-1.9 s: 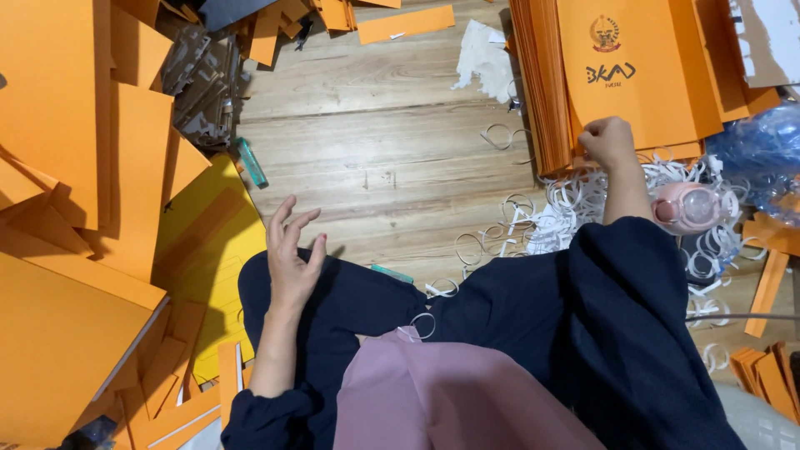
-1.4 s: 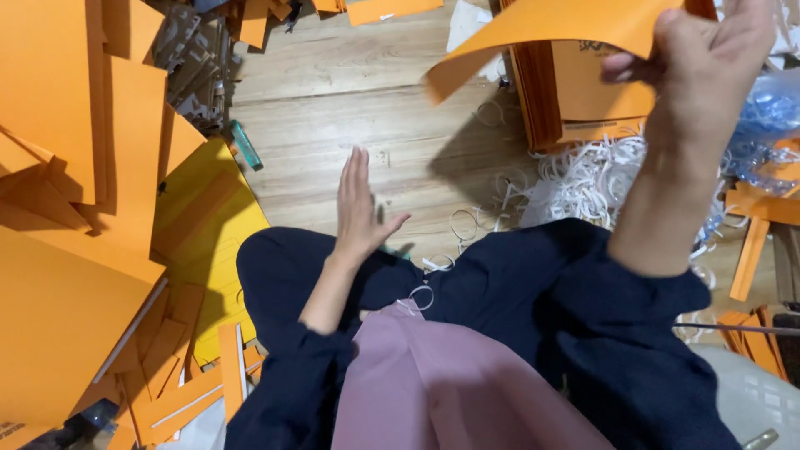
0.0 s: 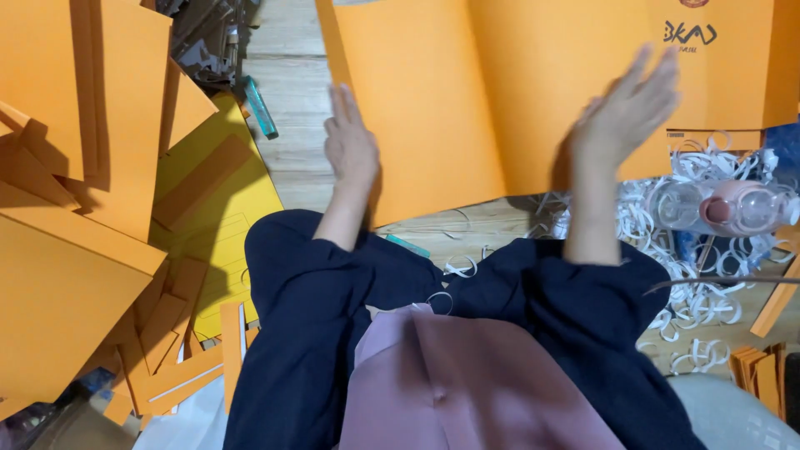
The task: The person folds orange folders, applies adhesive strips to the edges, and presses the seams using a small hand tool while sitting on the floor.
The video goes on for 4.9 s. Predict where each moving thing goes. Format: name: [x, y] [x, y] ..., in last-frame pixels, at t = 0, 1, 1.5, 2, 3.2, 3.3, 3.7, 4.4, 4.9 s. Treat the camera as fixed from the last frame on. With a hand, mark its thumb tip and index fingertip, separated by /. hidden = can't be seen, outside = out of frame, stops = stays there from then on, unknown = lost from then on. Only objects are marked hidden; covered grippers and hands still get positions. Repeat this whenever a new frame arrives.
large orange folder: [494, 100] [513, 109] [516, 115] [517, 99] [525, 103] stops
orange adhesive strip: hidden hidden hidden hidden [429, 195] [433, 175] [447, 185] [438, 170] [435, 186]
orange adhesive strip: hidden hidden hidden hidden [364, 199] [366, 203] [201, 229] [206, 248] [206, 248]
white tape backing strip: hidden hidden hidden hidden [429, 213] [432, 209] [448, 195] [438, 182] [456, 195]
left hand: [361, 133]/[342, 89] [375, 184]/[375, 108] [380, 215]/[387, 134] [233, 225]/[193, 213] [384, 208]/[406, 185] [359, 205]/[376, 182] [215, 255]/[175, 222] [379, 181]/[380, 180] [394, 190]/[395, 186]
right hand: [601, 106]/[636, 54] [432, 158]/[450, 118] [434, 155]/[453, 117] [425, 189]/[430, 162] [462, 177]/[459, 190] [484, 172]/[479, 184] [479, 182]/[491, 181] [493, 174]/[494, 169] [399, 212]/[401, 213]

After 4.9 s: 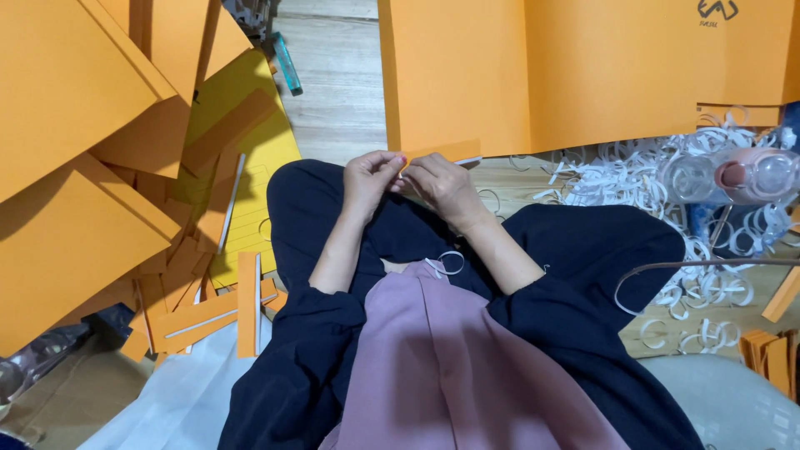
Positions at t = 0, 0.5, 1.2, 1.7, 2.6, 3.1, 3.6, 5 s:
orange adhesive strip: [440, 154] [440, 153] [435, 152] [435, 150] [431, 152] [399, 100] [450, 153] [448, 160]
white tape backing strip: [460, 162] [460, 161] [455, 158] [454, 156] [461, 140] hidden hidden hidden
left hand: [402, 158]/[403, 156] [399, 158]/[402, 156] [400, 157]/[402, 156] [402, 158]/[404, 157] [378, 152]/[382, 149] [362, 142]/[360, 144] [412, 148]/[388, 138] [401, 173]/[395, 169]
right hand: [405, 173]/[407, 175] [406, 172]/[406, 174] [405, 174]/[405, 172] [407, 175]/[408, 174] [488, 145]/[484, 147] [495, 263]/[486, 252] [482, 153]/[486, 147] [489, 164]/[496, 162]

